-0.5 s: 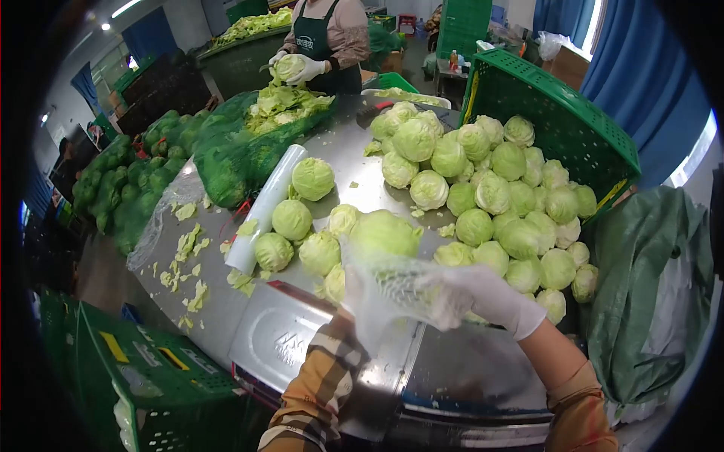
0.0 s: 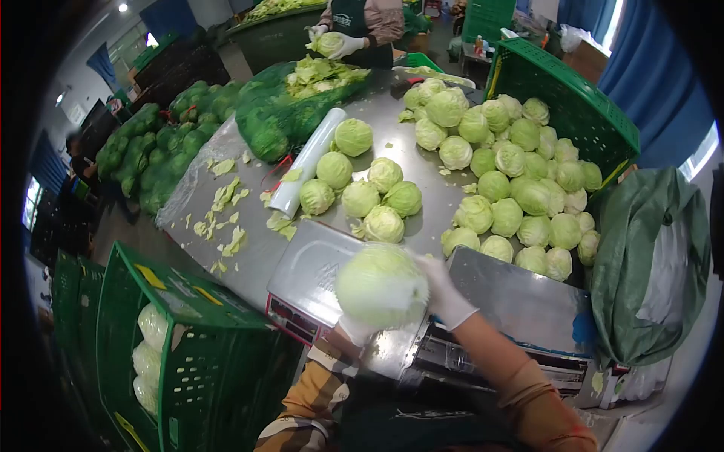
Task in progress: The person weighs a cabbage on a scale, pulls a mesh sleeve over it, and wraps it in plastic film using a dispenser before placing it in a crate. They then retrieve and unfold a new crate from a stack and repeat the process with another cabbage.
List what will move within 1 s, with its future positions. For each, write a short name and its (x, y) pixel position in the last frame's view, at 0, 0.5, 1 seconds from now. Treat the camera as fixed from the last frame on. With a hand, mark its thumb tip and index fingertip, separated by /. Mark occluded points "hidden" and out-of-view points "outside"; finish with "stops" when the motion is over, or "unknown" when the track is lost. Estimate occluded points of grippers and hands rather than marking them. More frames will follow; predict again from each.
pale green cabbage: (381, 285) (327, 272) (327, 269)
white mesh sleeve: (387, 294) (320, 278) (319, 277)
left hand: (421, 304)/(412, 280) (293, 290)/(308, 292) (218, 303)/(217, 290)
right hand: (412, 251)/(402, 255) (343, 278)/(351, 259) (388, 257)/(397, 242)

